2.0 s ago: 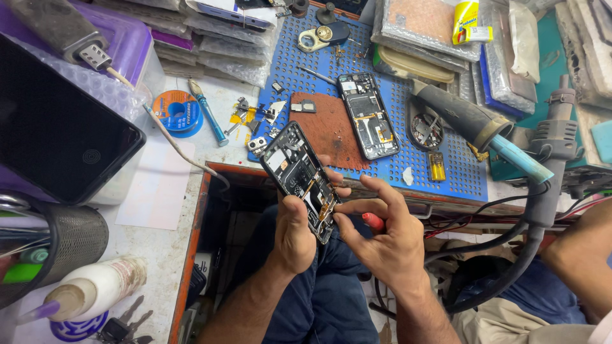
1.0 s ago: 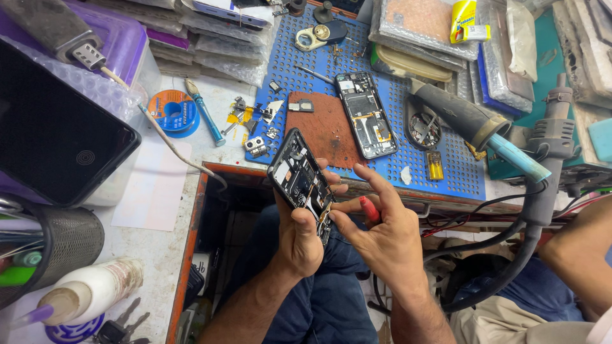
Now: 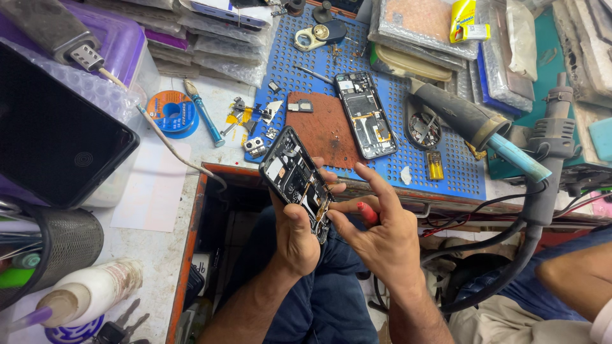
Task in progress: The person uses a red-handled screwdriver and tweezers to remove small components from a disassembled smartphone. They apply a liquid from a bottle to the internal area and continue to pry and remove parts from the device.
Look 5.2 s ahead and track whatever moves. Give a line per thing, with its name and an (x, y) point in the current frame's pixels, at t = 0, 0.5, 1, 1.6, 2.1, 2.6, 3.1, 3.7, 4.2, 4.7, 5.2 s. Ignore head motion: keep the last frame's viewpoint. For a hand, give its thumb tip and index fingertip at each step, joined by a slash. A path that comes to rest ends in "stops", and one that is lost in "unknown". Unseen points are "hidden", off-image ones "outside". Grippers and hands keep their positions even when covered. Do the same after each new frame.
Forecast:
disassembled phone frame with orange flex cable: (296, 183) (298, 181) (303, 182) (305, 182) (303, 182) (305, 183) (300, 183) (315, 186) (316, 185) (303, 184) (300, 181)
red-handled screwdriver: (368, 213) (369, 229) (357, 238) (357, 229) (360, 230) (360, 228) (371, 220) (368, 198) (359, 210) (359, 216) (411, 249)
left hand: (290, 216)/(298, 160) (273, 188)/(320, 161) (288, 185)/(319, 161) (293, 191)/(316, 162) (294, 191)/(312, 159) (300, 199)/(309, 161) (290, 198)/(305, 159) (321, 225)/(315, 171) (319, 223)/(314, 168) (288, 195)/(317, 161) (263, 171)/(314, 156)
right hand: (332, 214)/(364, 164) (338, 225)/(361, 177) (336, 230)/(349, 184) (339, 230)/(345, 173) (338, 226)/(359, 172) (339, 228)/(353, 168) (339, 222)/(363, 164) (345, 225)/(348, 166) (343, 222)/(360, 174) (348, 227)/(353, 182) (391, 252)/(409, 239)

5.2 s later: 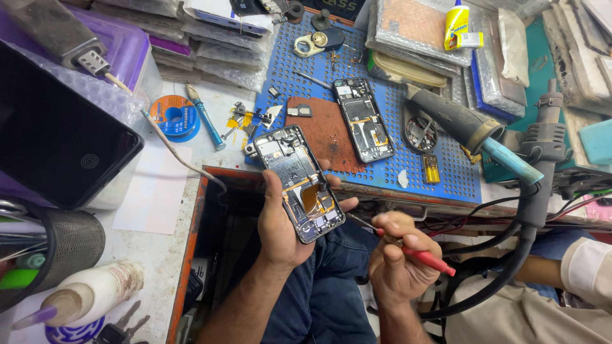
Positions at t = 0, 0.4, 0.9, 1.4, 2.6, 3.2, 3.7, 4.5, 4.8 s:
disassembled phone frame with orange flex cable: (299, 183) (300, 182) (302, 181) (287, 150) (303, 173) (309, 177) (304, 181) stops
red-handled screwdriver: (409, 249) (407, 248) (268, 225) (130, 201) stops
metal tweezers: hidden hidden hidden hidden (438, 277) (407, 256) (381, 263) (372, 268) (371, 268)
left hand: (262, 174)/(313, 159) (263, 171)/(315, 159) (271, 170)/(326, 167) (268, 167)/(319, 149) (269, 162)/(323, 149) (272, 165)/(323, 152) (269, 168)/(326, 160) stops
right hand: (390, 253)/(407, 240) (394, 249)/(412, 227) (170, 267)/(156, 258) (279, 182)/(274, 171) (462, 204)/(440, 211) (379, 253)/(395, 244) (345, 242)/(362, 236) (334, 245)/(353, 239) (334, 246)/(355, 240)

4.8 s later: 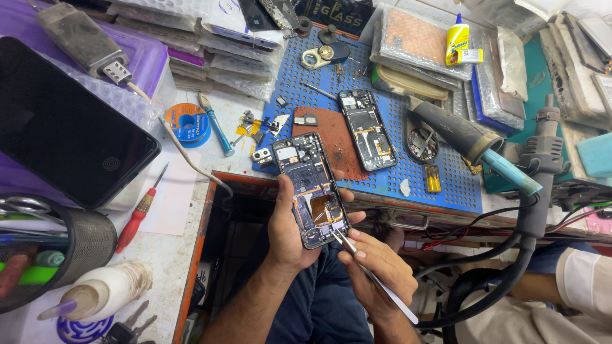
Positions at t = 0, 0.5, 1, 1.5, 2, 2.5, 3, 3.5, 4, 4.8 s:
disassembled phone frame with orange flex cable: (310, 190) (310, 191) (311, 192) (313, 191) (312, 189) (318, 187) (322, 187) (318, 187) (310, 186) (302, 177)
metal tweezers: (376, 277) (375, 278) (374, 280) (370, 279) (369, 276) (412, 266) (410, 267) (407, 267) (426, 263) (170, 230)
left hand: (276, 177)/(331, 171) (278, 178)/(330, 171) (278, 181)/(337, 173) (279, 181)/(336, 172) (280, 178)/(334, 168) (280, 170)/(333, 164) (283, 169)/(338, 163) (280, 171)/(336, 164) (274, 176)/(330, 166) (262, 162)/(318, 158)
right hand: (340, 255)/(361, 249) (340, 255)/(361, 248) (339, 255)/(360, 253) (339, 254)/(361, 253) (339, 250)/(361, 250) (384, 254)/(401, 247) (378, 253)/(391, 245) (373, 252)/(387, 245) (400, 261)/(380, 249) (161, 261)/(179, 204)

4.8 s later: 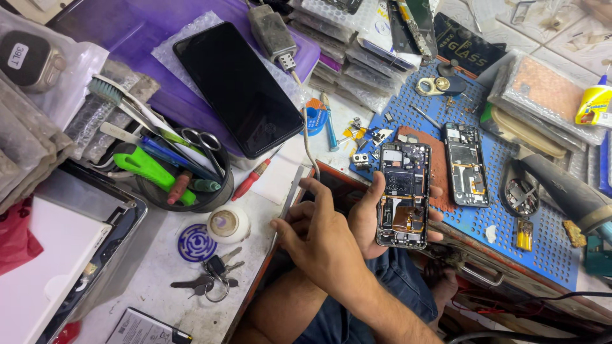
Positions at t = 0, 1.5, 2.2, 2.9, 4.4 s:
disassembled phone frame with orange flex cable: (404, 195) (388, 195) (390, 196) (391, 195) (399, 193)
metal tweezers: (293, 201) (279, 216) stops
white bottle with purple nozzle: (228, 225) (520, 251) (517, 245) (521, 245) (336, 241)
left hand: (373, 172)/(424, 183) (359, 212)/(397, 172) (370, 221)/(401, 175) (366, 211)/(405, 173) (370, 205)/(421, 186)
right hand: (279, 222)/(304, 183) (522, 275)/(534, 243) (521, 265)/(516, 234) (523, 268)/(523, 238) (335, 273)/(364, 214)

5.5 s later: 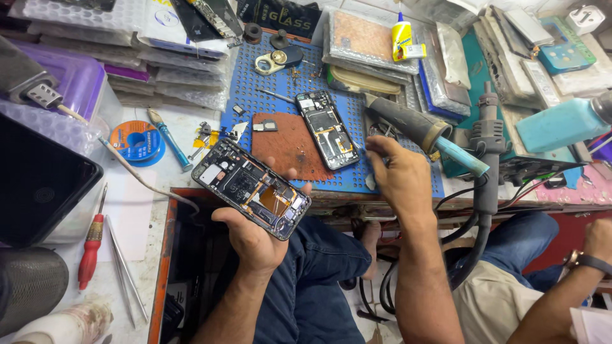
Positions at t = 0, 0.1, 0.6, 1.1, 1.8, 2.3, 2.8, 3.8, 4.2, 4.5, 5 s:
disassembled phone frame with orange flex cable: (251, 189) (251, 189) (254, 187) (253, 189) (258, 190) (258, 191) (259, 192) (265, 191) stops
small thin metal pry blade: hidden hidden hidden (331, 206) (319, 209) stops
small silver phone component: (298, 203) (297, 202) (300, 206) (300, 209) (303, 210) (305, 213) stops
left hand: (218, 211)/(251, 157) (219, 213)/(250, 158) (226, 214)/(259, 158) (225, 218)/(260, 162) (242, 226)/(268, 165) (238, 227)/(272, 167) (242, 227)/(273, 169) (252, 218)/(287, 172) (253, 215)/(287, 171) stops
right hand: (367, 150)/(370, 136) (365, 154)/(368, 144) (373, 150)/(380, 136) (342, 210)/(334, 204) (325, 222)/(326, 205) (325, 219)/(323, 206) (327, 220)/(323, 208) (329, 219)/(330, 215) (329, 214)/(324, 209) stops

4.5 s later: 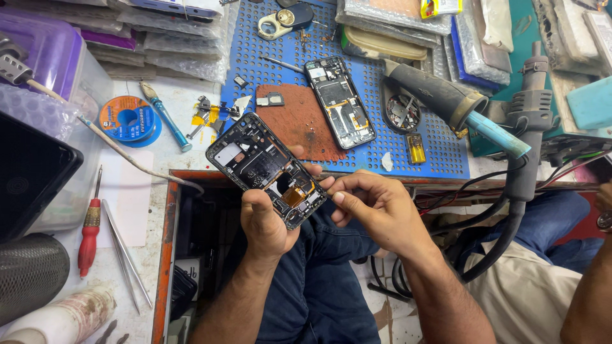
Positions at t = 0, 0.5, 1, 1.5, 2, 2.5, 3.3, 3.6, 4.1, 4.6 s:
small silver phone component: (313, 197) (314, 197) (312, 196) (314, 198) (313, 200) (316, 204) (354, 161) stops
left hand: (250, 200)/(291, 149) (252, 197)/(293, 151) (245, 196)/(282, 145) (249, 199)/(281, 146) (242, 195)/(279, 144) (244, 192)/(291, 148) (220, 171)/(287, 139) (220, 170)/(286, 139) (219, 172)/(285, 139) (224, 170)/(286, 138)
right hand: (339, 195)/(333, 191) (339, 196)/(329, 191) (338, 195)/(330, 190) (334, 198)/(328, 191) (345, 195)/(332, 189) (319, 211)/(319, 195) (358, 167)/(359, 154) (368, 165)/(365, 148) (381, 152)/(388, 143) (381, 151)/(387, 141)

